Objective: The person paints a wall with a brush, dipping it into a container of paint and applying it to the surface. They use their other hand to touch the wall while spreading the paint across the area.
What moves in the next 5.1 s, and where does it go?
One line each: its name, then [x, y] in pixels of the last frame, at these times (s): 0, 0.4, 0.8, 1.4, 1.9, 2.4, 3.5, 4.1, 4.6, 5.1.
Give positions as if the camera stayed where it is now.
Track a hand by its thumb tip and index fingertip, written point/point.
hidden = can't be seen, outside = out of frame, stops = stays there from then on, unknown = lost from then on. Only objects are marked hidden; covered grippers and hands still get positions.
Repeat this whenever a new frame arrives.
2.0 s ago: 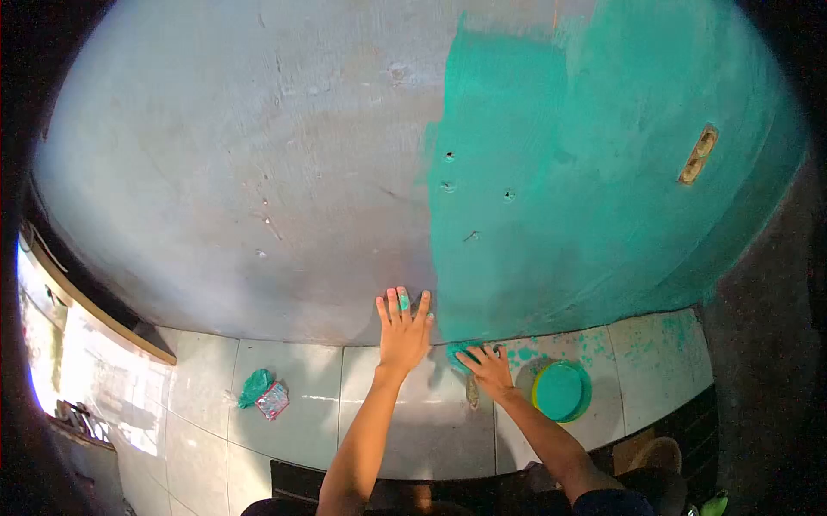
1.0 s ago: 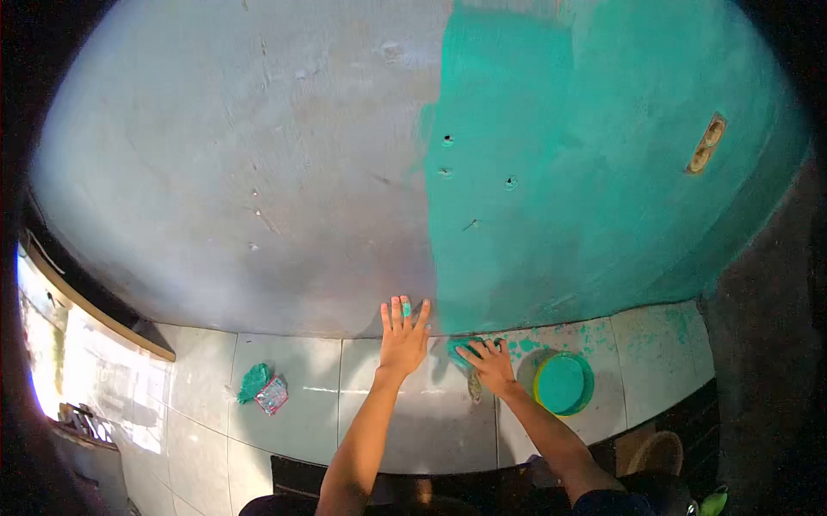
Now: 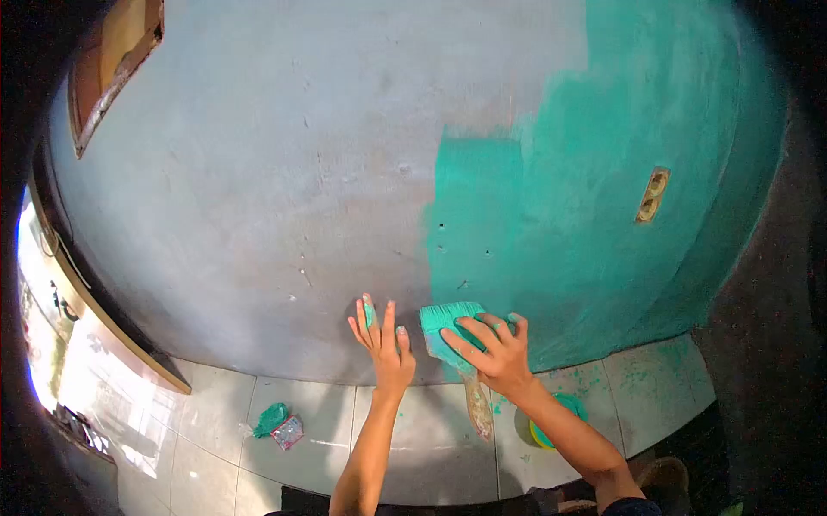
wide paintbrush with teal bristles: [464, 359] [486, 203] [479, 298] [473, 321] [472, 323] [475, 304] [525, 218] [544, 301] [578, 303] [613, 296]
left hand: [403, 327]/[392, 298] [399, 219]/[393, 170] [399, 261]/[396, 223] [400, 261]/[398, 219] [398, 265]/[399, 219] [399, 273]/[402, 233] [428, 265]/[424, 217] [446, 270]/[445, 229] [484, 280]/[492, 240] [545, 327]/[565, 298]
right hand: [465, 345]/[445, 329] [492, 182]/[462, 147] [487, 280]/[460, 262] [471, 301]/[447, 292] [473, 298]/[449, 288] [474, 281]/[454, 265] [524, 196]/[510, 176] [547, 276]/[540, 254] [575, 284]/[568, 264] [612, 281]/[610, 259]

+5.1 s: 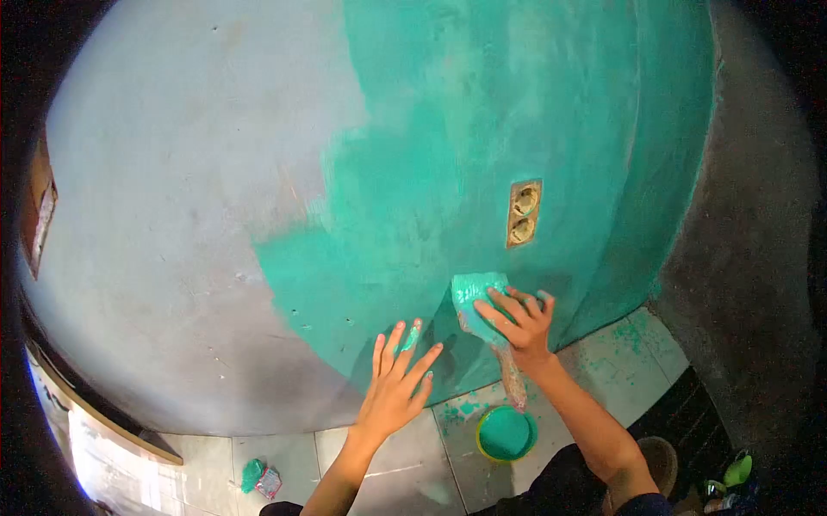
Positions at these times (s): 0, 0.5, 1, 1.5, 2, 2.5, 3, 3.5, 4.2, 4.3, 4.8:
wide paintbrush with teal bristles: [494, 334] [470, 367] [401, 381] [392, 369] [396, 382] [377, 399] [333, 407] [279, 375] [293, 374] [287, 378] [299, 383]
left hand: [427, 375]/[441, 345] [417, 377]/[432, 347] [313, 362]/[286, 328] [317, 367]/[294, 332] [356, 382]/[338, 357] [354, 393]/[348, 382] [292, 396]/[260, 358] [281, 379]/[252, 347] [282, 379]/[241, 347] stops
right hand: [494, 316]/[482, 298] [470, 348]/[450, 337] [397, 361]/[372, 357] [389, 347]/[368, 340] [392, 361]/[371, 350] [386, 396]/[358, 386] [344, 408]/[314, 402] [284, 374]/[253, 367] [298, 371]/[263, 365] [291, 368]/[261, 367] [300, 378]/[270, 367]

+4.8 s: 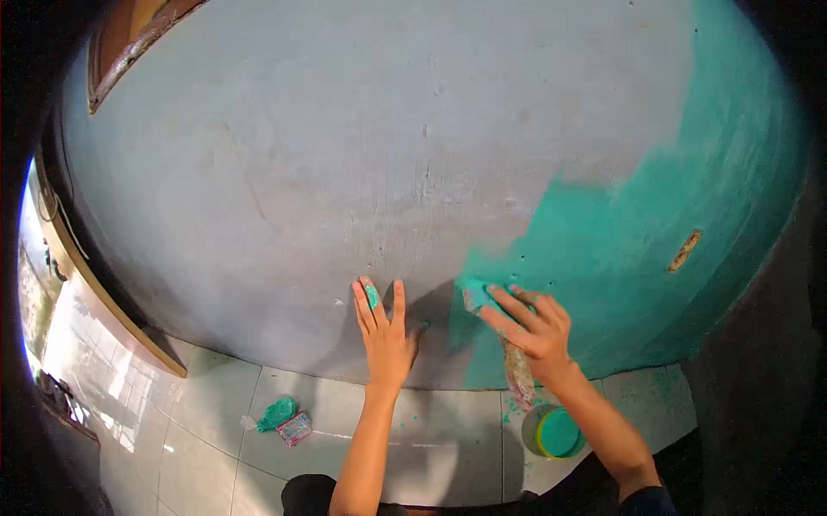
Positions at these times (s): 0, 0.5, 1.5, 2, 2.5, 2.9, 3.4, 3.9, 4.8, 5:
wide paintbrush with teal bristles: [504, 333] [476, 379] [484, 361] [509, 337] [493, 361] [479, 385] [529, 363] [533, 353] [472, 387] [487, 371]
left hand: [421, 323]/[395, 276] [422, 323]/[401, 278] [420, 325]/[407, 287] [414, 329]/[406, 294] [424, 335]/[414, 298] [426, 334]/[419, 298] [450, 327]/[441, 290] [448, 327]/[442, 289] [412, 365]/[415, 329] [418, 364]/[416, 330]
right hand: [495, 327]/[479, 308] [481, 373]/[460, 364] [481, 357]/[464, 346] [493, 341]/[482, 328] [489, 352]/[475, 333] [483, 380]/[466, 366] [526, 358]/[517, 341] [530, 348]/[523, 328] [479, 382]/[464, 367] [484, 360]/[468, 346]

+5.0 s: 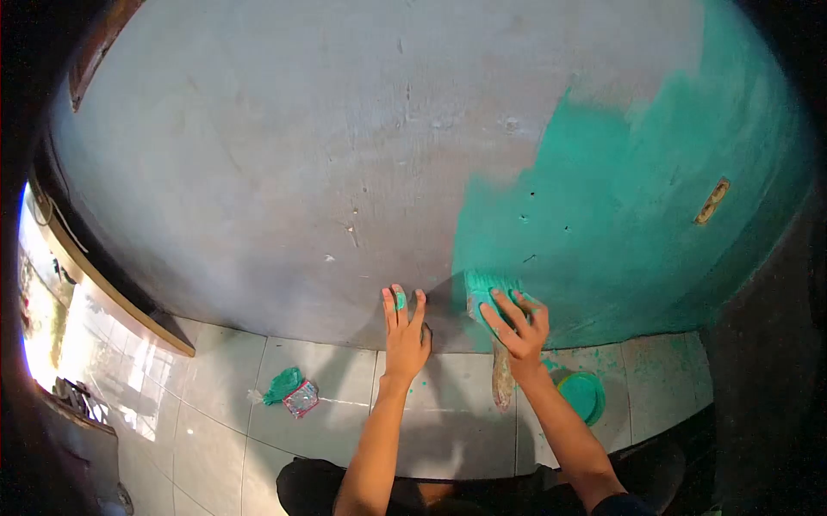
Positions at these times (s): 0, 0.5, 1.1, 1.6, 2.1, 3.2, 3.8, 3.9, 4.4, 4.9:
wide paintbrush with teal bristles: [498, 332] [485, 346] [481, 346] [474, 364] [478, 356] [526, 261] [535, 223] [501, 284] [531, 364] [589, 414]
right hand: [494, 320]/[476, 303] [488, 338]/[471, 321] [481, 345]/[467, 325] [482, 359]/[462, 346] [484, 349]/[469, 337] [528, 245]/[502, 214] [541, 206]/[512, 160] [506, 269]/[476, 242] [542, 354]/[519, 339] [589, 417]/[576, 408]

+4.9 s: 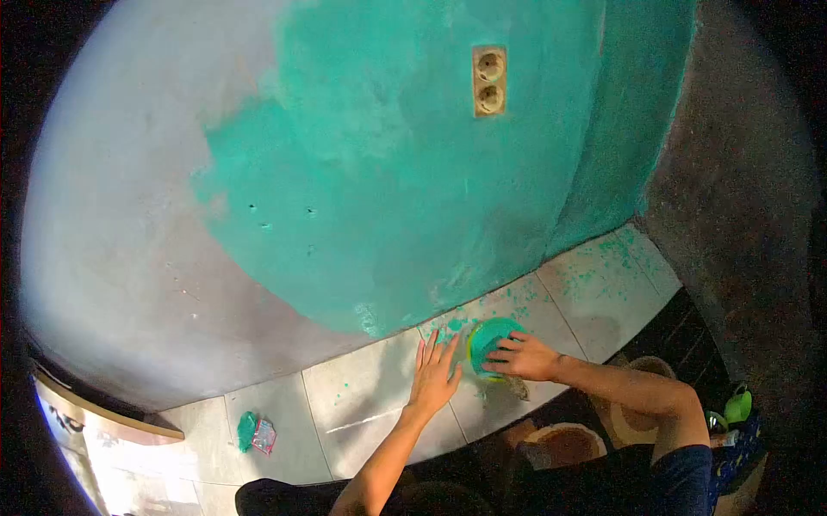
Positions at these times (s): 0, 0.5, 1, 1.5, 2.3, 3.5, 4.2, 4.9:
wide paintbrush with teal bristles: [504, 364] [509, 359] [515, 357] [513, 357] [525, 361] [518, 357] [291, 266] [292, 257]
left hand: [458, 365]/[454, 333] [472, 376]/[458, 351] [482, 372]/[465, 348] [483, 373]/[467, 346] [476, 365]/[456, 339] [445, 357]/[433, 328] [241, 287]/[215, 257] [248, 287]/[224, 257]
right hand: [506, 366]/[483, 363] [513, 360]/[493, 358] [519, 361]/[505, 353] [514, 361]/[505, 354] [529, 358]/[512, 351] [519, 356]/[498, 348] [305, 272]/[259, 255] [303, 263]/[264, 247]

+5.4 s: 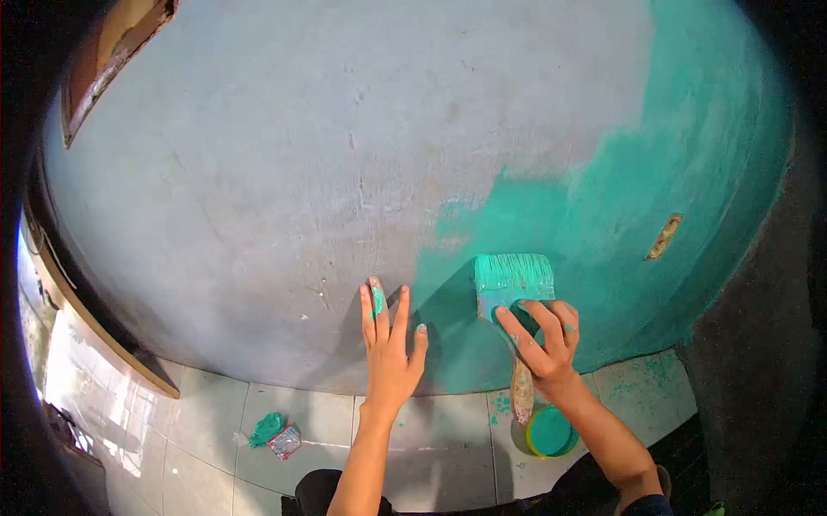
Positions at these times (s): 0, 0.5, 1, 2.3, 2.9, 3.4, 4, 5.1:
wide paintbrush with teal bristles: [518, 325] [512, 342] [508, 348] [502, 347] [523, 353] [539, 344] [540, 355] [540, 346]
right hand: [513, 328]/[499, 309] [509, 344]/[493, 329] [507, 346]/[491, 329] [502, 345]/[485, 328] [522, 352]/[505, 338] [536, 342]/[525, 320] [539, 349]/[530, 325] [537, 341]/[533, 313]

